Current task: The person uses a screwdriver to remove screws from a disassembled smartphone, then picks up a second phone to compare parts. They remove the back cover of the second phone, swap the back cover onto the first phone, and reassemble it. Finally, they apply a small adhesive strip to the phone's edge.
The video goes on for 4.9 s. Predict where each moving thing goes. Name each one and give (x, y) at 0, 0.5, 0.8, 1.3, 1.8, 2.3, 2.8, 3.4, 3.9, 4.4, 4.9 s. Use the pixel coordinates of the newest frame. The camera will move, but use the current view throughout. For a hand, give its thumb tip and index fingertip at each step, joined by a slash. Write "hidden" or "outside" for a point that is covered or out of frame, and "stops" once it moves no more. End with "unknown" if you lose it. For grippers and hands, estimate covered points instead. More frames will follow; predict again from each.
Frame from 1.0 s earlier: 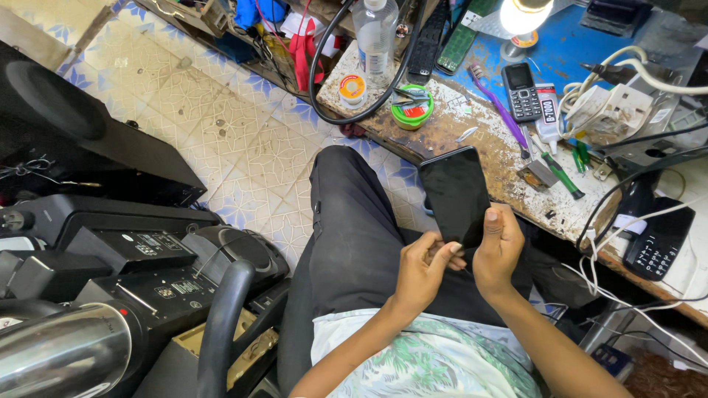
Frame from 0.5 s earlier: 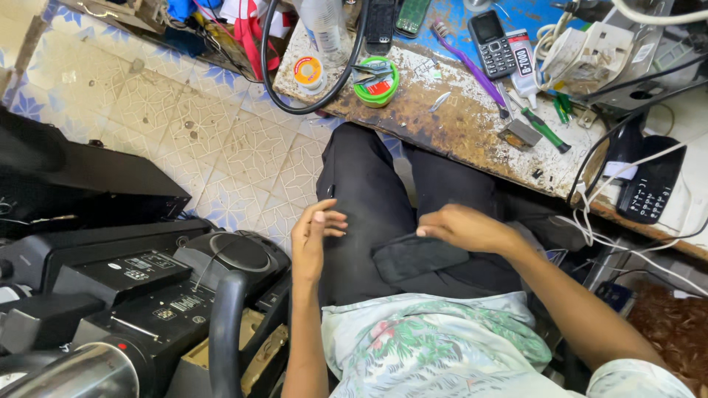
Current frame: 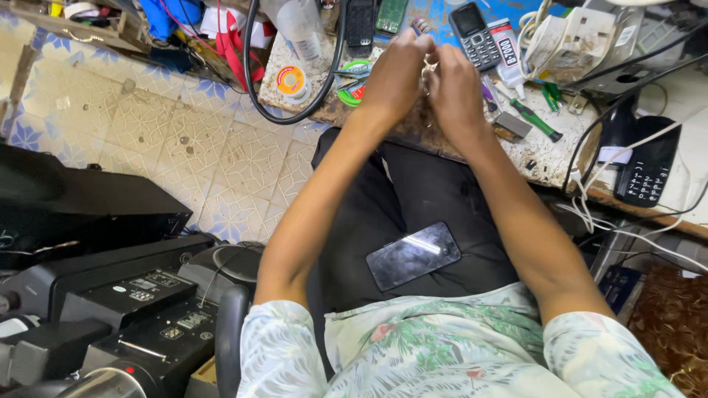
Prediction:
SIM tray with green card: hidden hidden hidden (426, 62) (469, 124) (472, 137) (488, 149) (494, 176) (471, 174) (465, 174) (458, 172)
left hand: (417, 75)/(432, 63) (416, 59)/(420, 54) (408, 57)/(416, 59) (411, 63)/(423, 46) (454, 123)/(445, 114) (452, 145)/(446, 130) (447, 168)/(452, 170) (456, 193)/(463, 193) (464, 195)/(457, 182) (452, 194)/(449, 175) (449, 198)/(445, 178)
right hand: (431, 78)/(432, 67) (427, 80)/(431, 77) (424, 82)/(428, 80) (436, 86)/(427, 79) (488, 137)/(496, 127) (489, 152)/(497, 134) (515, 161)/(517, 145) (523, 187)/(524, 178) (488, 177)/(483, 161) (477, 186)/(472, 175) (472, 178)/(462, 173)

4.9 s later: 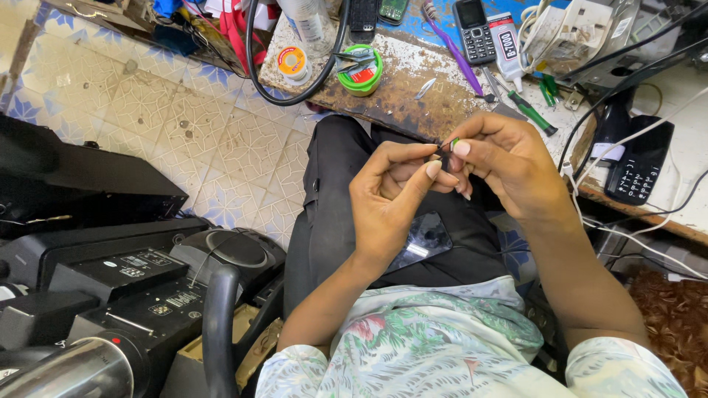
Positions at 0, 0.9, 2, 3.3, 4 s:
black smartphone: (418, 241) (421, 237) (386, 213) (380, 198) (389, 196)
SIM tray with green card: (447, 147) (485, 206) (415, 255) (419, 240) (423, 237)
left hand: (436, 172)/(433, 152) (427, 248)/(411, 239) (386, 189)/(392, 191) (373, 181)/(370, 181) (385, 180)/(379, 180)
right hand: (460, 155)/(451, 151) (493, 205)/(485, 201) (419, 257)/(427, 251) (429, 246)/(423, 240) (431, 243)/(429, 235)

